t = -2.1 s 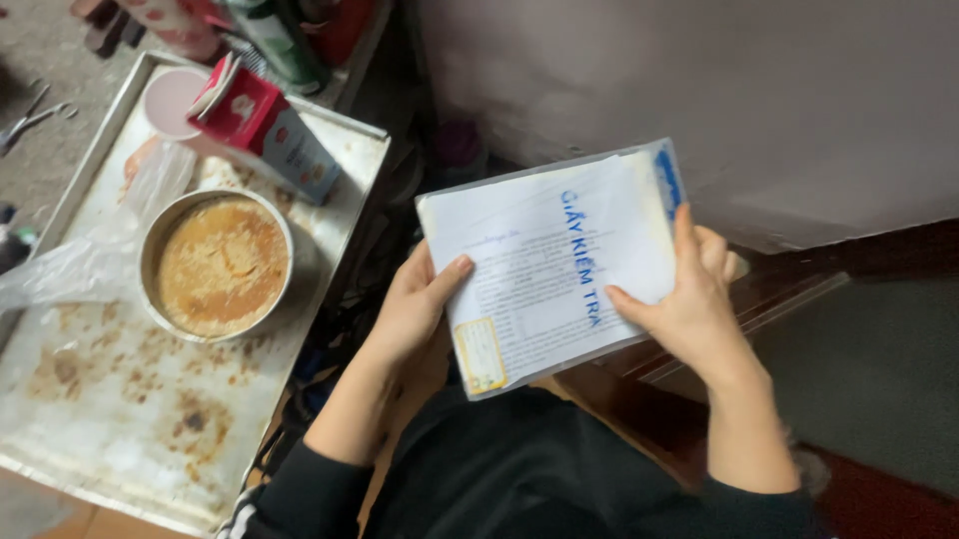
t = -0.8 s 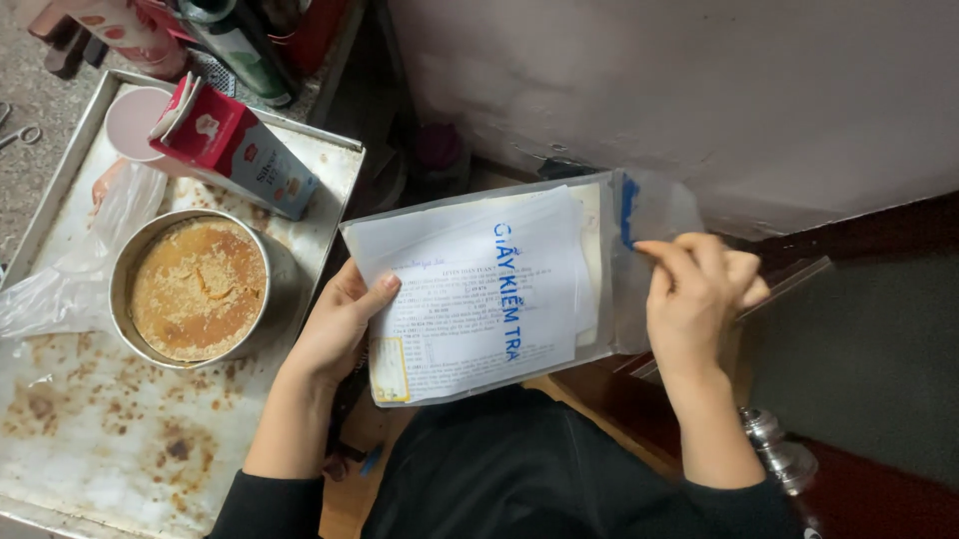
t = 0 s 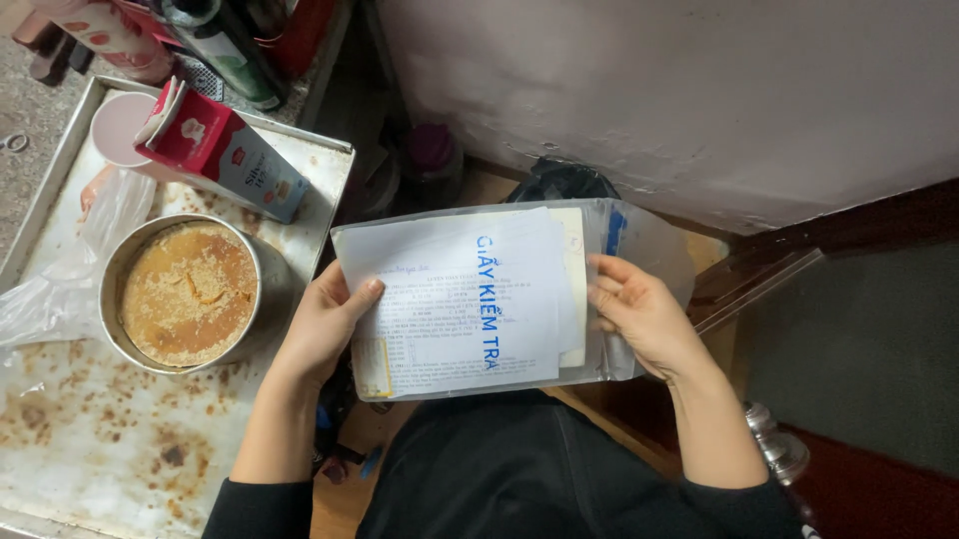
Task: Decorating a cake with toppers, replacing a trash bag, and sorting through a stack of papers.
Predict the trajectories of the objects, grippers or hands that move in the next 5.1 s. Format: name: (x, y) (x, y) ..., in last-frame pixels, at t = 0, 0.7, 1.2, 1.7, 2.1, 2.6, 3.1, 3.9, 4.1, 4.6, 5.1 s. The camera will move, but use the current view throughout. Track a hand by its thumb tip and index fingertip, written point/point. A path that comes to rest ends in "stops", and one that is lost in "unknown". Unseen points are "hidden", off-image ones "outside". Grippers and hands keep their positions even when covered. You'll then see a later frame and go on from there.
clear plastic document sleeve with blue lettering: (494, 299) (511, 317) (518, 326) (525, 323) (526, 322) (520, 325) (521, 326) (519, 336) (509, 310) (524, 231) (583, 189)
stack of white papers: (468, 299) (487, 317) (496, 324) (503, 318) (501, 318) (498, 320) (502, 322) (612, 367) (663, 373) (723, 416) (734, 387)
left hand: (385, 281)/(382, 264) (403, 285)/(404, 272) (415, 286)/(417, 262) (422, 282)/(418, 251) (423, 281)/(417, 248) (415, 278)/(414, 254) (421, 277)/(424, 258) (428, 292)/(434, 284) (426, 266)/(432, 260) (484, 239)/(477, 220) (602, 217)/(582, 215)
right hand: (583, 292)/(579, 258) (566, 314)/(586, 282) (579, 334)/(585, 332) (582, 339)/(578, 314) (586, 317)/(565, 314) (582, 327)/(559, 324) (579, 336)/(555, 332) (684, 410)/(684, 400) (738, 425)/(742, 423) (740, 498)/(767, 487) (728, 452)/(749, 448)

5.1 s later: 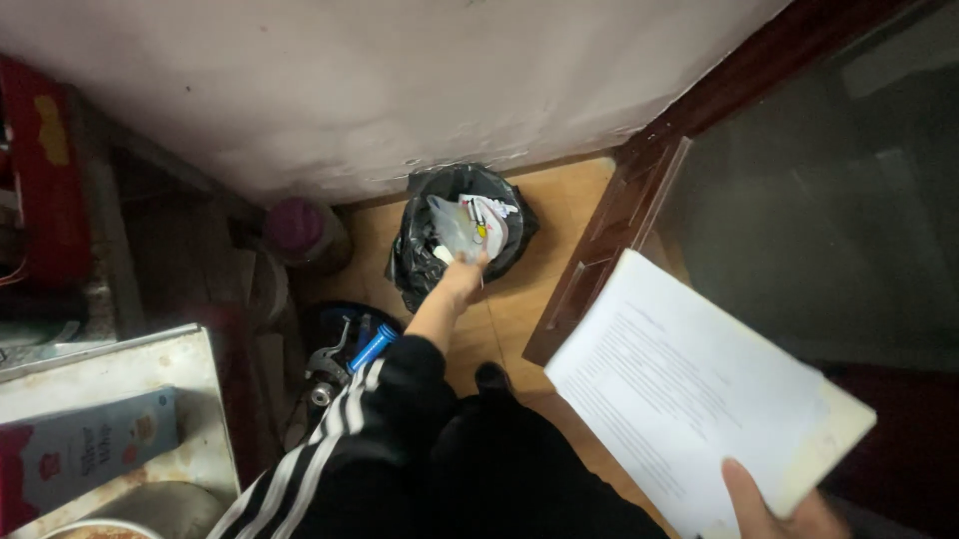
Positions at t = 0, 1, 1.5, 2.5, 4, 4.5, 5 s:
clear plastic document sleeve with blue lettering: (457, 229) (447, 301) (442, 338) stops
stack of white papers: (697, 397) outside outside outside outside outside outside
folded printed paper sheet: hidden (434, 491) (428, 369) outside outside outside outside
left hand: (489, 251)/(469, 251) outside outside outside outside outside outside
right hand: (727, 478)/(741, 456) (531, 427)/(520, 416) (542, 366)/(522, 329) outside outside outside outside

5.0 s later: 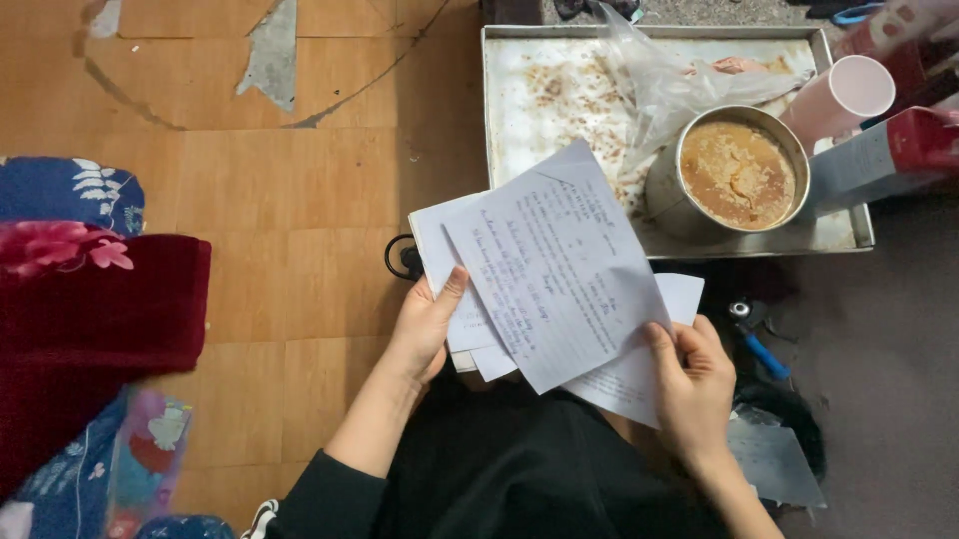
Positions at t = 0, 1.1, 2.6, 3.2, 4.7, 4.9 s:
stack of white papers: (517, 281) (524, 318) (390, 245) (469, 309) (460, 278) (458, 281)
folded printed paper sheet: (637, 367) (654, 260) (592, 373) (641, 335) hidden hidden
creased test sheet with a row of gray boxes: hidden (569, 318) (541, 194) (635, 197) (604, 281) (601, 279)
left hand: (459, 275)/(476, 270) (471, 295)/(481, 291) (400, 242)/(404, 220) (468, 273)/(462, 259) (501, 259)/(487, 260) (499, 257)/(485, 260)
right hand: (650, 332)/(644, 339) (691, 326)/(689, 321) (598, 397)/(592, 345) (725, 277)/(680, 292) (703, 253)/(691, 285) (709, 250)/(693, 276)

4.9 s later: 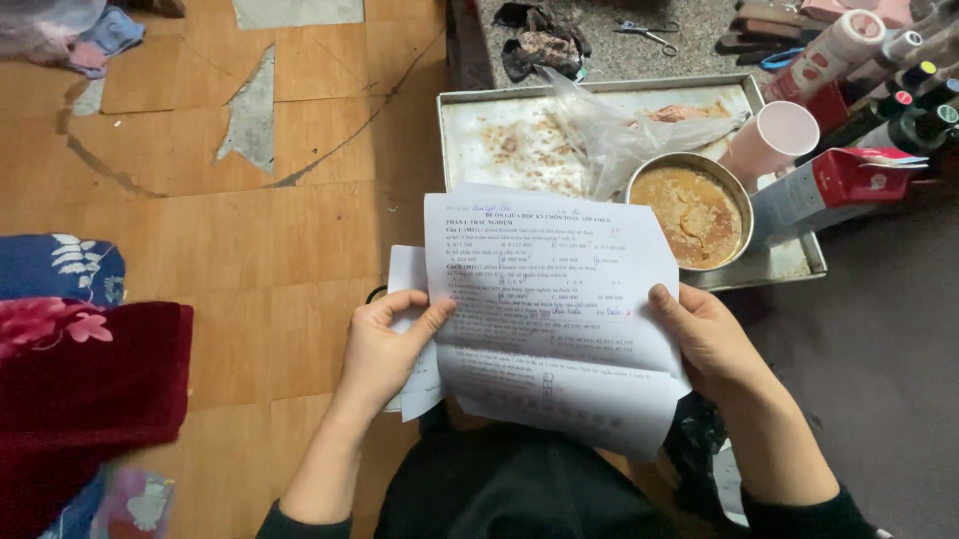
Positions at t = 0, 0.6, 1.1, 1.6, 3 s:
stack of white papers: (417, 337) (290, 376) (264, 378) (293, 362) (462, 313)
creased test sheet with a row of gray boxes: (554, 319) (380, 303) (353, 310) (374, 303) (687, 282)
left hand: (454, 310)/(442, 314) (294, 301)/(296, 306) (264, 306)/(265, 308) (307, 296)/(301, 295) (406, 288)/(413, 263)
right hand: (651, 279)/(643, 305) (716, 267)/(689, 270) (716, 273)/(683, 274) (722, 287)/(689, 285) (758, 287)/(786, 232)

